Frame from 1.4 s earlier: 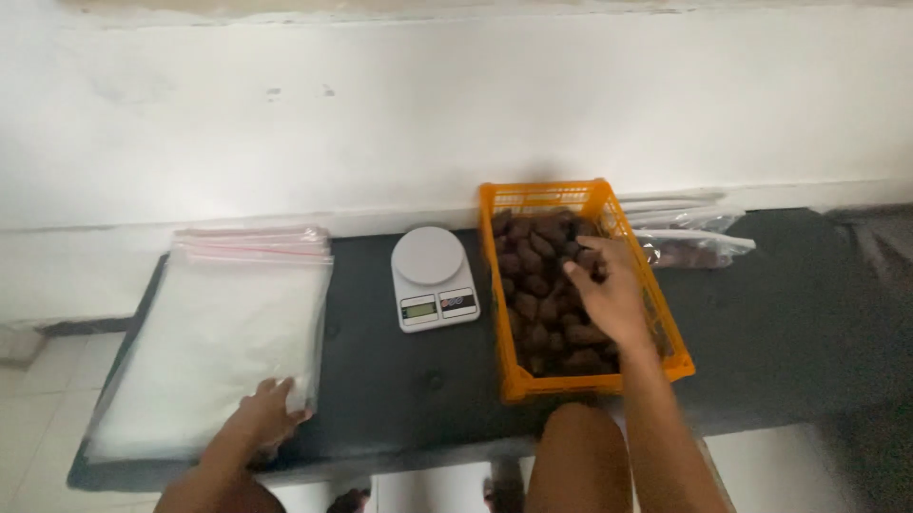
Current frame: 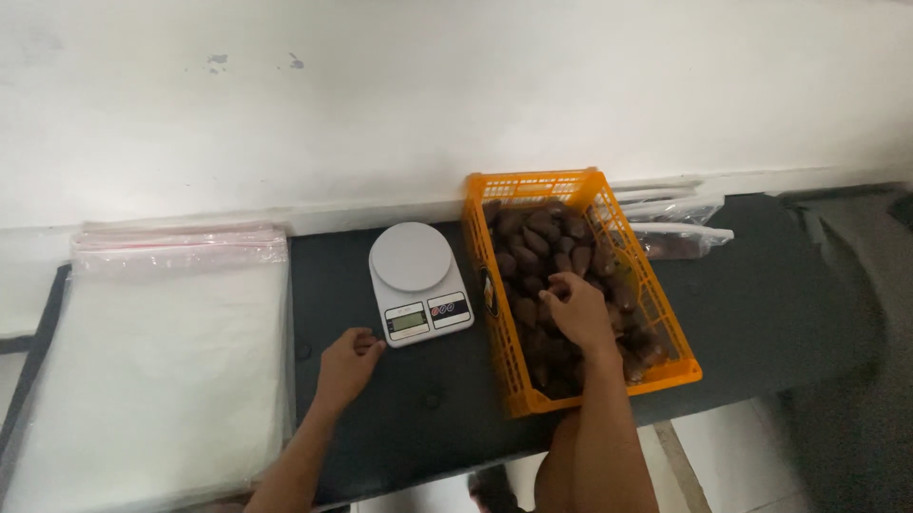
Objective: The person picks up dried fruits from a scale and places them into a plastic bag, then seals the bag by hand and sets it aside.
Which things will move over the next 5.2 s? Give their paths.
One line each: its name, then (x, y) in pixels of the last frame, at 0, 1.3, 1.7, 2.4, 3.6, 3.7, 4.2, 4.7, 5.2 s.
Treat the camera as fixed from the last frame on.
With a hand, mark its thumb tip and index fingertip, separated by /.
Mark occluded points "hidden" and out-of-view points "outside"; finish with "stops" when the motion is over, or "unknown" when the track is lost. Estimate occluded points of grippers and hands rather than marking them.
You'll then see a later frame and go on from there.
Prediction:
white digital kitchen scale: (419, 284) (419, 274) (430, 299) stops
left hand: (383, 343)/(371, 333) (428, 315)/(374, 279) (441, 347)/(381, 309) (389, 384)/(388, 354) (356, 349)/(359, 334) (353, 343)/(354, 327) (358, 339)/(357, 323) (362, 347)/(361, 330) (369, 354)/(368, 339)
right hand: (545, 291)/(551, 279) (546, 299)/(553, 290) (541, 303)/(548, 292) (522, 321)/(530, 299) (420, 273)/(414, 247) (424, 273)/(414, 249) (420, 264)/(409, 234) (538, 243)/(542, 228) (509, 269)/(502, 246)

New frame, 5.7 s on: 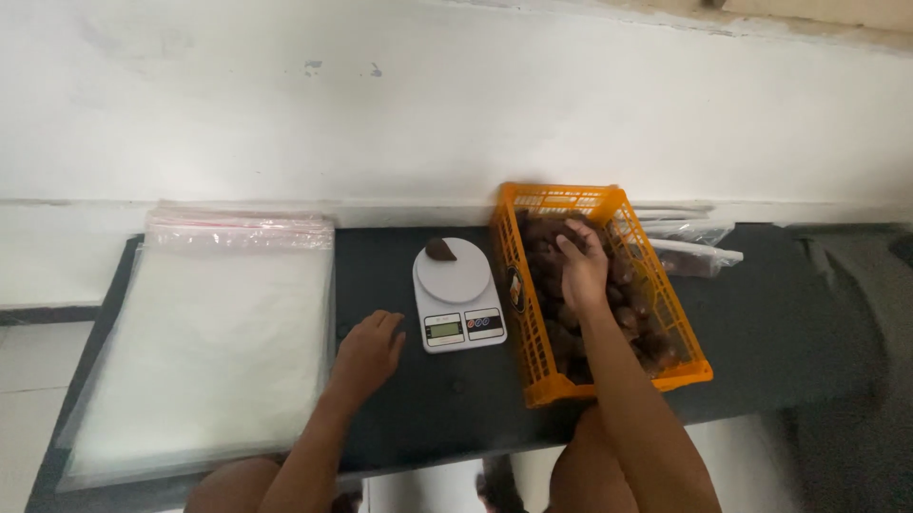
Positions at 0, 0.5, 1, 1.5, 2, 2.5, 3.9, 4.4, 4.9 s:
brown teardrop-shaped fruit: (573, 239) (477, 247) (465, 243) (462, 250) stops
brown teardrop-shaped fruit: hidden hidden hidden hidden hidden hidden (473, 350) (451, 357) (457, 311)
left hand: (402, 334)/(403, 318) (400, 331)/(398, 316) (399, 330)/(398, 314) (402, 334)/(402, 318) (402, 338)/(402, 326) (419, 362)/(419, 344) (462, 353)/(452, 314) (459, 366)/(454, 337) (467, 322)/(444, 304)
right hand: (561, 237)/(566, 222) (476, 254)/(473, 235) (469, 254)/(465, 232) (474, 256)/(474, 237) (583, 274)/(590, 261) (558, 317)/(574, 301) (484, 371)/(472, 326) (478, 368)/(467, 333) (517, 324)/(515, 306)

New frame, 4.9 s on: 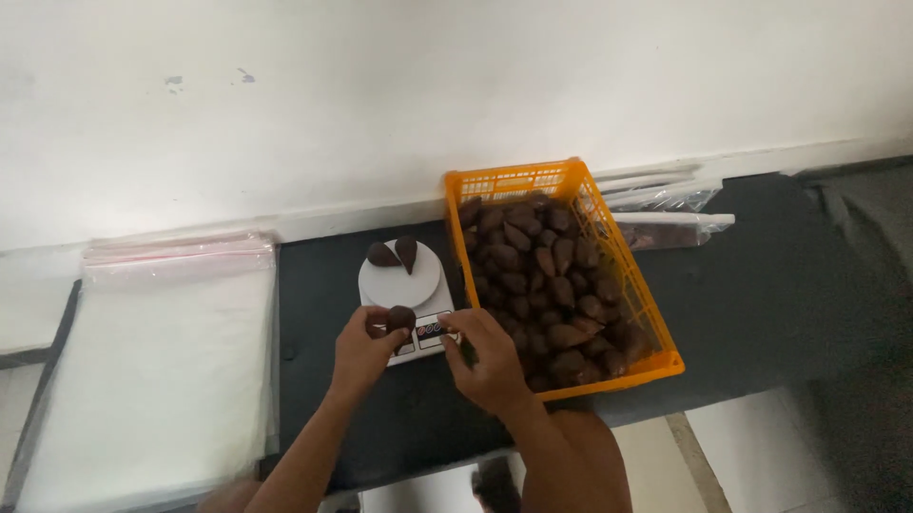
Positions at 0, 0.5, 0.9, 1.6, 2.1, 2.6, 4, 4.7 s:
brown teardrop-shaped fruit: (401, 321) (432, 269) (432, 269) (422, 274) stops
brown teardrop-shaped fruit: hidden hidden hidden hidden (541, 319) (532, 313) (373, 281) (372, 274)
left hand: (410, 333)/(389, 315) (425, 282)/(420, 260) (424, 287)/(420, 267) (336, 344)/(334, 342) (271, 351)/(283, 346) (262, 364)/(264, 351) (240, 352)/(243, 340) (236, 353)/(237, 337)
right hand: (443, 338)/(435, 319) (500, 306)/(497, 294) (495, 307)/(492, 294) (519, 300)/(518, 291) (516, 330)/(532, 305) (523, 329)/(531, 288) (365, 290)/(392, 275) (372, 284)/(394, 295)

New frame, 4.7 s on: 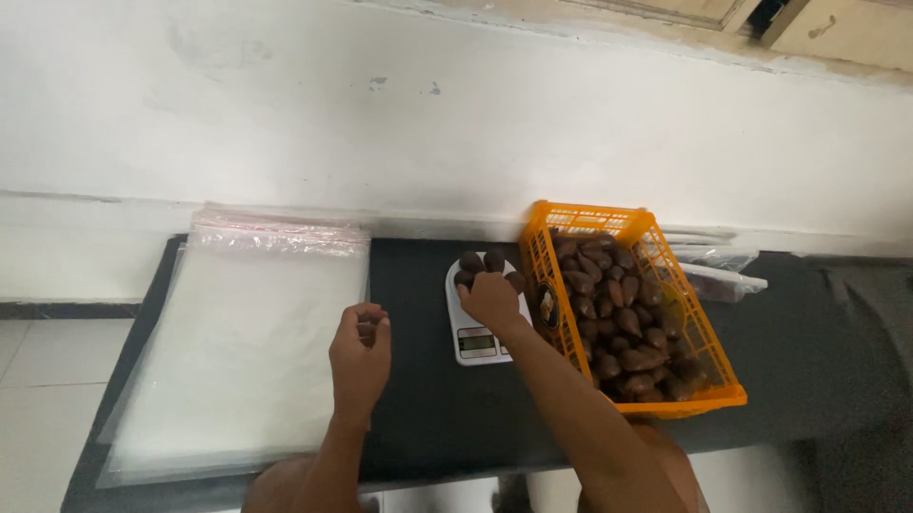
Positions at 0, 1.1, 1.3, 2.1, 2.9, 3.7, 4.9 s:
brown teardrop-shaped fruit: hidden hidden hidden (641, 318) (489, 302) stops
clear zip plastic bag: hidden hidden hidden hidden hidden (245, 347) (336, 367)
left hand: (382, 324)/(379, 310) (411, 324)/(409, 360) (406, 326)/(408, 355) (407, 331)/(387, 305) (390, 322)/(366, 300) (356, 343)/(338, 338) (406, 375)/(407, 380)
right hand: (462, 288)/(479, 302) (623, 312)/(631, 311) (610, 329)/(630, 325) (662, 305)/(651, 291) (497, 316)/(481, 302) (520, 338)/(521, 340) (443, 324)/(439, 336)

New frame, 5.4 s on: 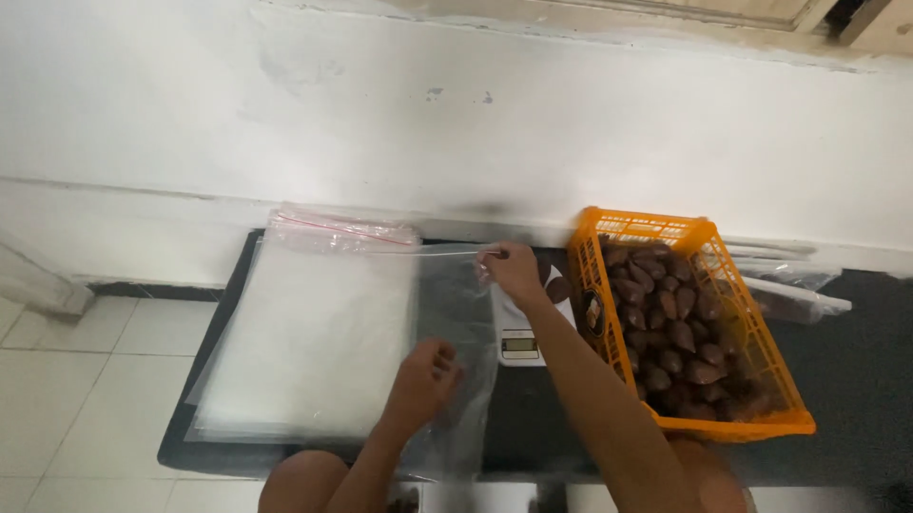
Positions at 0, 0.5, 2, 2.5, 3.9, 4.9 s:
clear zip plastic bag: (407, 352) (425, 360) (407, 292) (395, 269) (395, 333) (400, 345)
left hand: (459, 369)/(453, 357) (362, 308)/(302, 277) (296, 248)/(282, 243) (292, 329)/(280, 312) (332, 422)/(326, 418) (340, 429)/(334, 416)
right hand: (477, 255)/(475, 259) (482, 302)/(485, 292) (520, 207)/(523, 196) (485, 301)/(496, 274) (491, 378)/(490, 371) (499, 387)/(488, 366)

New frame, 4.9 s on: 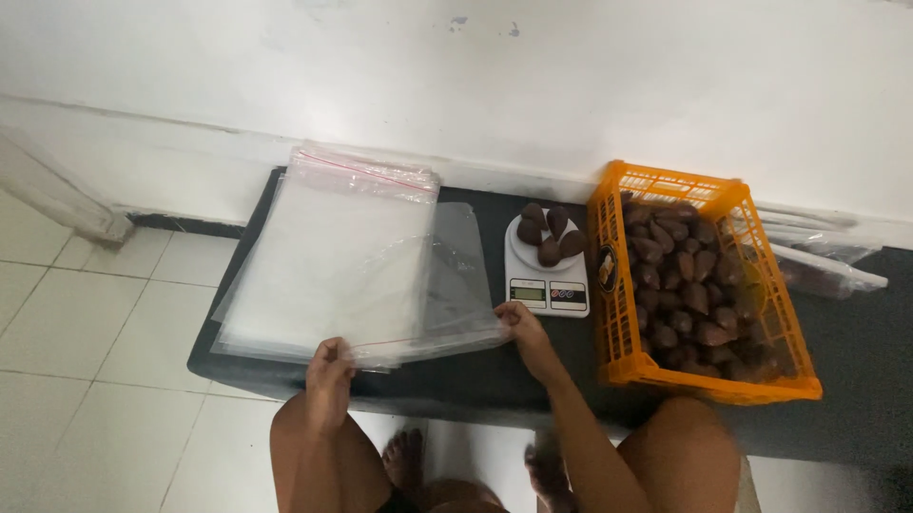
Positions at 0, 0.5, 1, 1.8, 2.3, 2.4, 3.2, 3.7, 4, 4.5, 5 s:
clear zip plastic bag: (411, 285) (419, 275) (420, 274) (423, 264) (428, 285) (429, 286) (430, 269) (430, 267) (437, 282) (439, 282) (438, 271)
left hand: (350, 357)/(345, 345) (351, 341)/(349, 327) (351, 342)/(346, 334) (350, 336)/(347, 331) (366, 339)/(366, 336) (369, 340)/(369, 344) (352, 335)/(349, 321) (355, 333)/(354, 322) (373, 333)/(369, 334) (376, 331)/(369, 330) (369, 328)/(362, 312)
right hand: (504, 333)/(496, 312) (516, 314)/(510, 305) (510, 325)/(509, 317) (512, 316)/(516, 311) (513, 309)/(512, 309) (508, 312)/(505, 319) (523, 315)/(520, 310) (520, 317)/(524, 305) (518, 311)/(519, 309) (522, 321)/(522, 313) (526, 313)/(529, 301)

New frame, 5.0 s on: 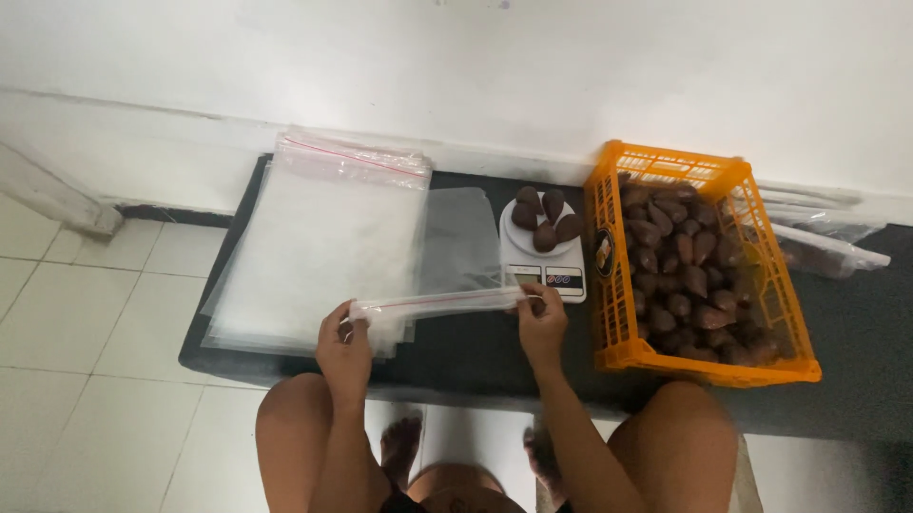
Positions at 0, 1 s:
clear zip plastic bag: (428, 259) (436, 286)
left hand: (358, 320)/(351, 304) (365, 325)/(355, 324)

